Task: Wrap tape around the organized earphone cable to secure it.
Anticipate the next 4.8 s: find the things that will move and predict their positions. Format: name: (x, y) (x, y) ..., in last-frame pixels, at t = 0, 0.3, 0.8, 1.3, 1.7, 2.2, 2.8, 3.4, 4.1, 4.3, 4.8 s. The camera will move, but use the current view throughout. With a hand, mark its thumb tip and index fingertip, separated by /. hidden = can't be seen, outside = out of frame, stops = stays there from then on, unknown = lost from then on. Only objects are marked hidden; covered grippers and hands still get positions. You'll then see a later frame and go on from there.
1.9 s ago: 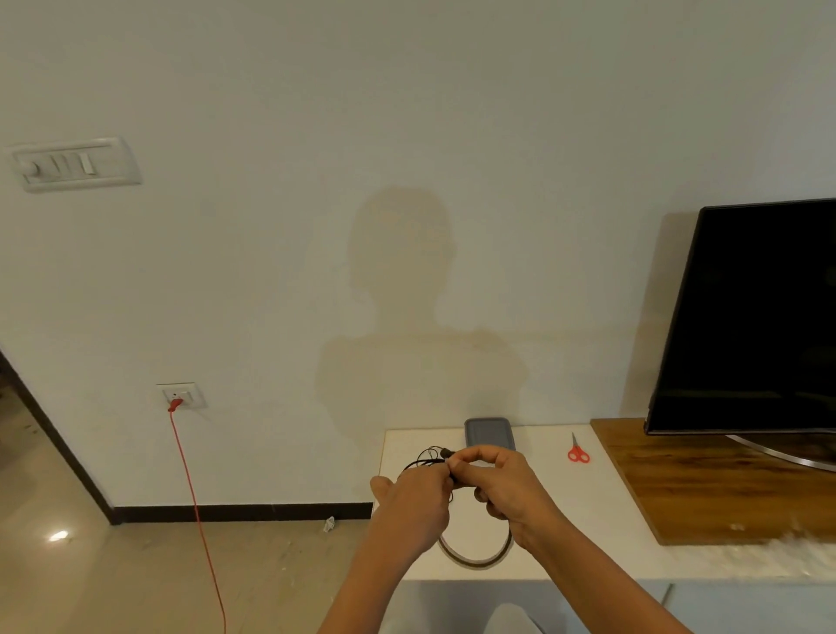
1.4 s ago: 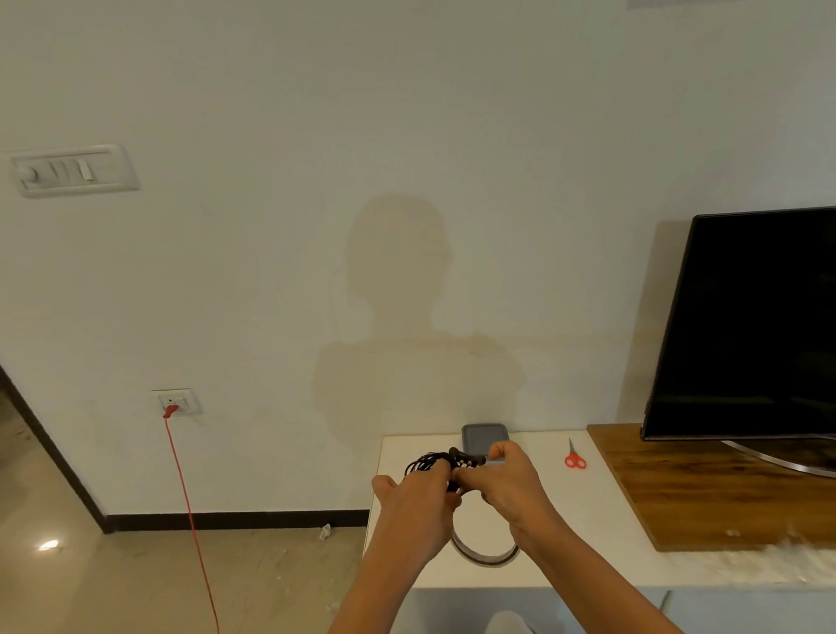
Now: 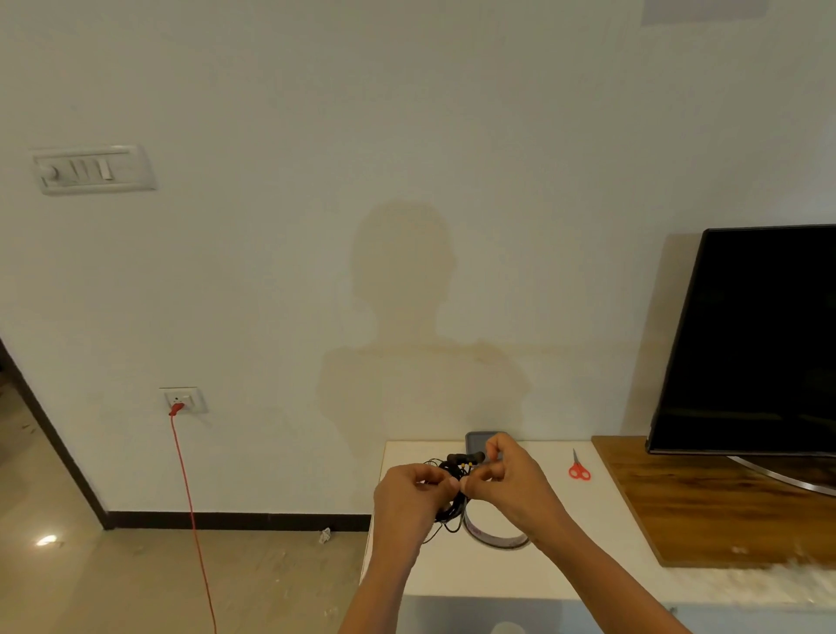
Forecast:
black coiled earphone cable: (455, 494) (461, 493) (460, 489) (462, 494) (454, 489) (447, 479) (444, 485) (444, 495) (456, 482) (463, 482) (479, 501)
roll of clear tape: (496, 511) (500, 505) (500, 506) (502, 514) (488, 505) (471, 495) (476, 484) (471, 481) (495, 463) (509, 469) (517, 494)
left hand: (455, 481)/(457, 481) (457, 480)/(466, 475) (451, 475)/(460, 470) (468, 487)/(464, 476) (463, 478)/(459, 472) (452, 484)/(458, 487) (443, 485)/(449, 482) (444, 493)/(455, 500) (464, 480)/(469, 489) (472, 484)/(476, 493) (488, 507)/(489, 512)
right hand: (462, 483)/(487, 466) (466, 478)/(491, 463) (464, 477)/(486, 463) (469, 471)/(487, 468) (465, 467)/(475, 456) (461, 481)/(460, 457) (463, 482)/(470, 470) (466, 479)/(468, 482) (485, 477)/(488, 477) (496, 486)/(498, 485) (503, 523)/(511, 522)

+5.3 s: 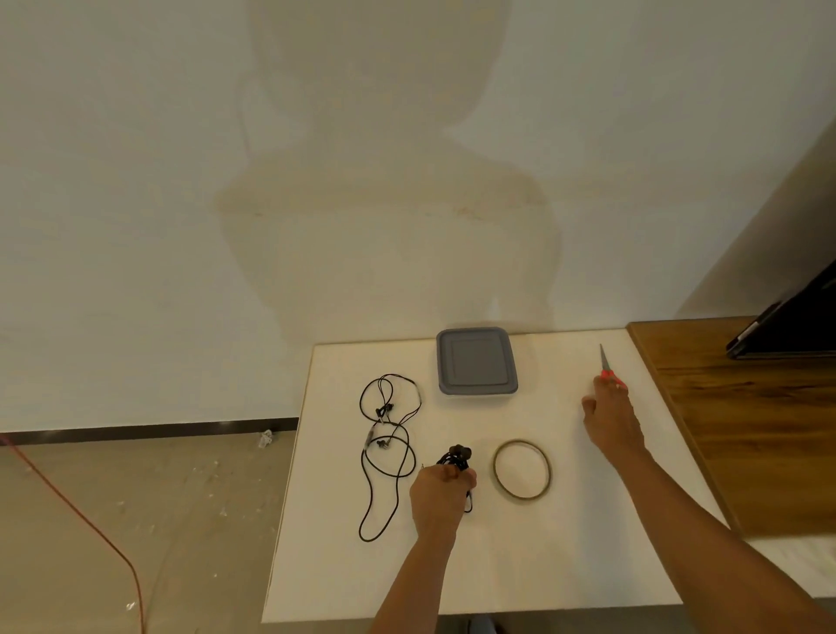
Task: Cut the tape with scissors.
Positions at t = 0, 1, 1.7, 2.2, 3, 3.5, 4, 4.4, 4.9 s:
black coiled earphone cable: (457, 467) (446, 490) (440, 495) (435, 484) (389, 531) outside outside outside outside
red-handled scissors: (609, 373) (527, 555) (477, 524) (488, 537) (497, 586) stops
left hand: (471, 476)/(472, 489) (462, 493)/(468, 505) (453, 496)/(461, 508) (444, 479)/(451, 488) (435, 515)/(442, 482) outside/(407, 586) outside outside outside
right hand: (588, 401)/(598, 387) (521, 570)/(522, 558) (469, 513)/(464, 522) (483, 538)/(493, 526) (434, 543)/(411, 514) outside outside outside outside

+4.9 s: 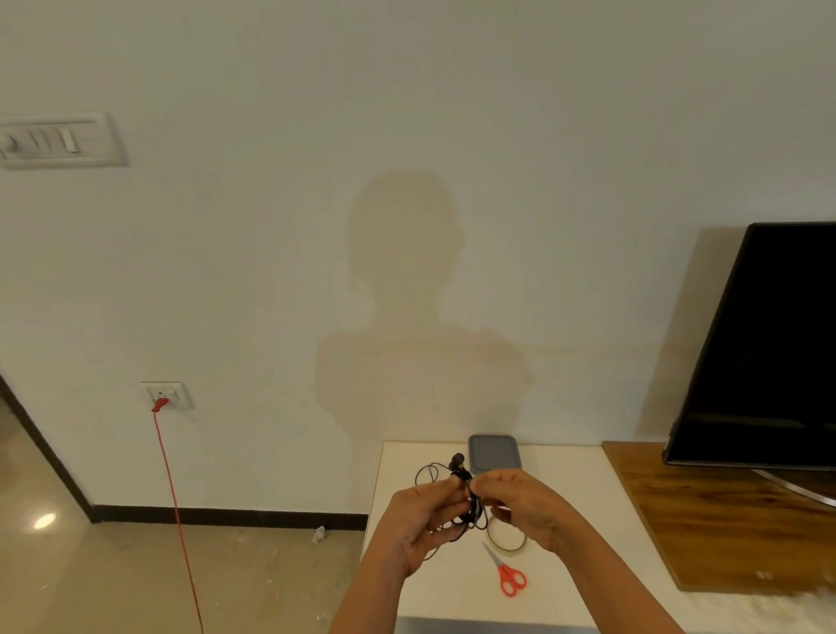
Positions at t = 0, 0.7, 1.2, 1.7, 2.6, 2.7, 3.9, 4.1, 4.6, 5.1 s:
black coiled earphone cable: (468, 499) (466, 490) (462, 491) (459, 487) (474, 507) (476, 506) (476, 475) (474, 488) (475, 495) (469, 500)
left hand: (461, 484)/(466, 490) (468, 496)/(466, 472) (471, 490)/(469, 476) (468, 494)/(467, 486) (477, 493)/(472, 475) (474, 489)/(476, 479) (476, 492)/(454, 468) (453, 475)/(477, 475) (455, 471)/(471, 460) (448, 472)/(466, 466)
right hand: (469, 486)/(464, 493) (472, 476)/(464, 486) (470, 478)/(463, 479) (470, 488)/(453, 480) (478, 472)/(470, 480) (478, 468)/(470, 475) (494, 453)/(483, 455) (491, 457)/(482, 458) (486, 481)/(476, 489) (478, 481)/(465, 491)

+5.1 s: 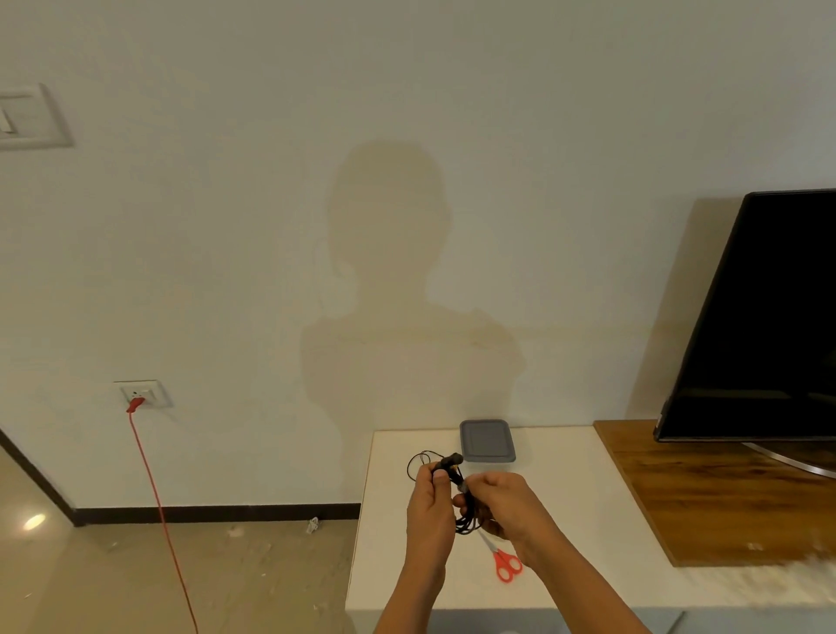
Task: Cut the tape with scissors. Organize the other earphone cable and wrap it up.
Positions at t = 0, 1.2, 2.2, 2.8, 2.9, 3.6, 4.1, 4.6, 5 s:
black coiled earphone cable: (462, 498) (437, 561) (439, 568) stops
black earphones with silver inline remote: (419, 465) (421, 485) (412, 457) (452, 387) (463, 374) (478, 478) (529, 364) (506, 371) (557, 436)
left hand: (440, 469)/(458, 462) (424, 551)/(420, 556) (429, 396)/(431, 403) (388, 396)/(351, 426) (379, 401)/(345, 434) (470, 359)/(477, 390) (407, 416)/(408, 443) (351, 440)/(356, 436) (424, 607)/(446, 598)
right hand: (471, 476)/(458, 487) (445, 562)/(450, 559) (429, 424)/(426, 404) (545, 321)/(529, 325) (572, 308)/(554, 310) (459, 396)/(451, 393) (656, 293)/(636, 297) (670, 296)/(647, 293) (586, 311)/(592, 326)

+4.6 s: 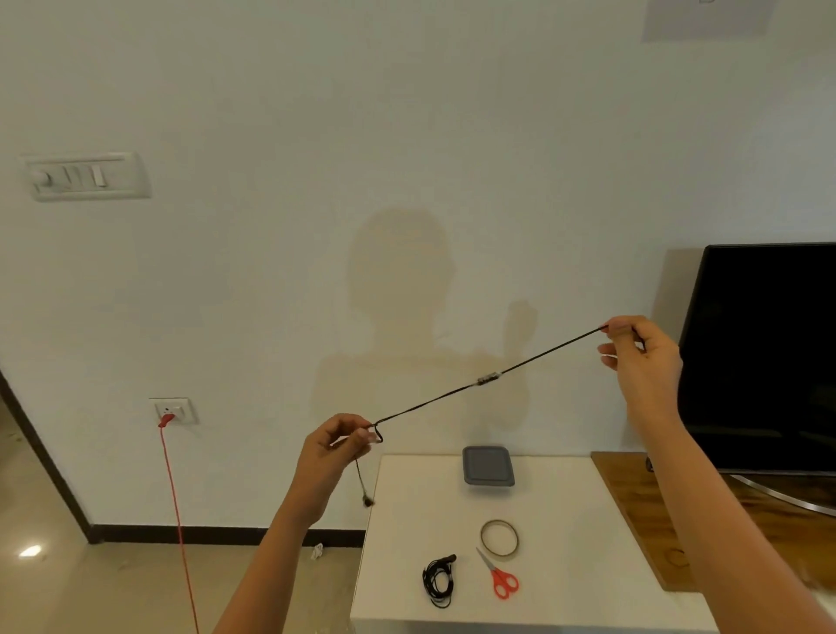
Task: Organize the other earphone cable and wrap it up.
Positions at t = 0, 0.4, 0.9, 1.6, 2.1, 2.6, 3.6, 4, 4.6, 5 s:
black earphones with silver inline remote: (491, 376) (526, 423) (538, 391) (514, 432) (511, 458) (471, 417) (410, 397) (429, 401) (403, 399) (376, 399)
left hand: (367, 435)/(372, 432) (424, 574)/(442, 568) (488, 404)/(494, 427) (387, 428)/(383, 458) (472, 395)/(482, 417) (355, 361)/(370, 365) (308, 341)/(316, 360) (449, 395)/(444, 404) (385, 374)/(368, 383) (357, 368)/(342, 382)
right hand: (620, 324)/(605, 321) (555, 333)/(557, 343) (512, 368)/(515, 366) (613, 397)/(606, 397) (491, 400)/(479, 403) (505, 436)/(499, 448) (501, 453)/(500, 467) (458, 410)/(461, 427) (477, 434)/(475, 442) (485, 460)/(473, 451)

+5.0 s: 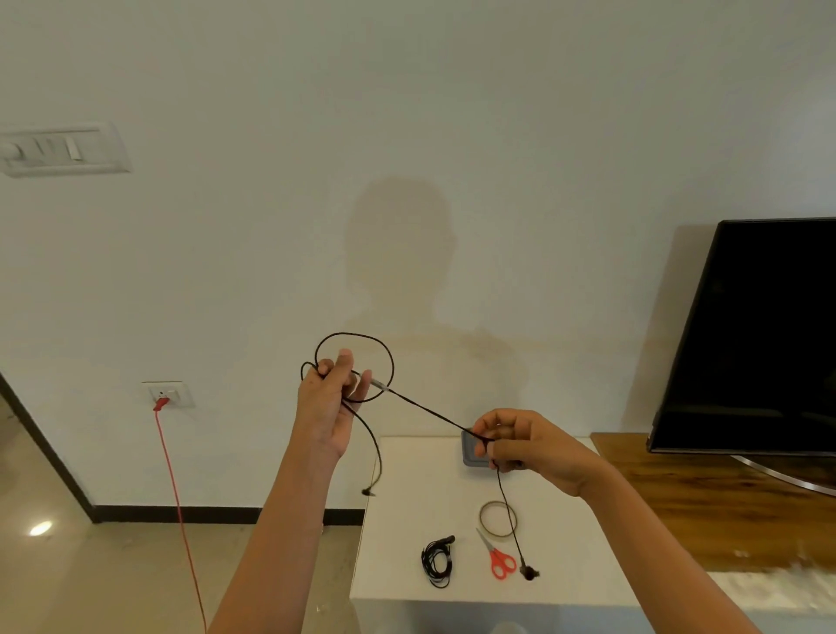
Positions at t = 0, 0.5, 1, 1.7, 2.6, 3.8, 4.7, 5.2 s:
black earphones with silver inline remote: (370, 386) (417, 408) (404, 409) (401, 412) (407, 426) (434, 431) (398, 451) (435, 407)
left hand: (350, 354)/(334, 368) (456, 421)/(415, 394) (438, 405)/(396, 391) (442, 409)/(396, 393) (438, 430)/(399, 414) (469, 435)/(434, 416) (415, 437)/(389, 431) (452, 390)/(430, 391)
right hand: (485, 449)/(473, 439) (461, 431)/(458, 420) (466, 440)/(464, 404) (443, 447)/(458, 424) (455, 429)/(463, 431) (484, 405)/(480, 417) (497, 459)/(494, 478) (449, 476)/(450, 449)

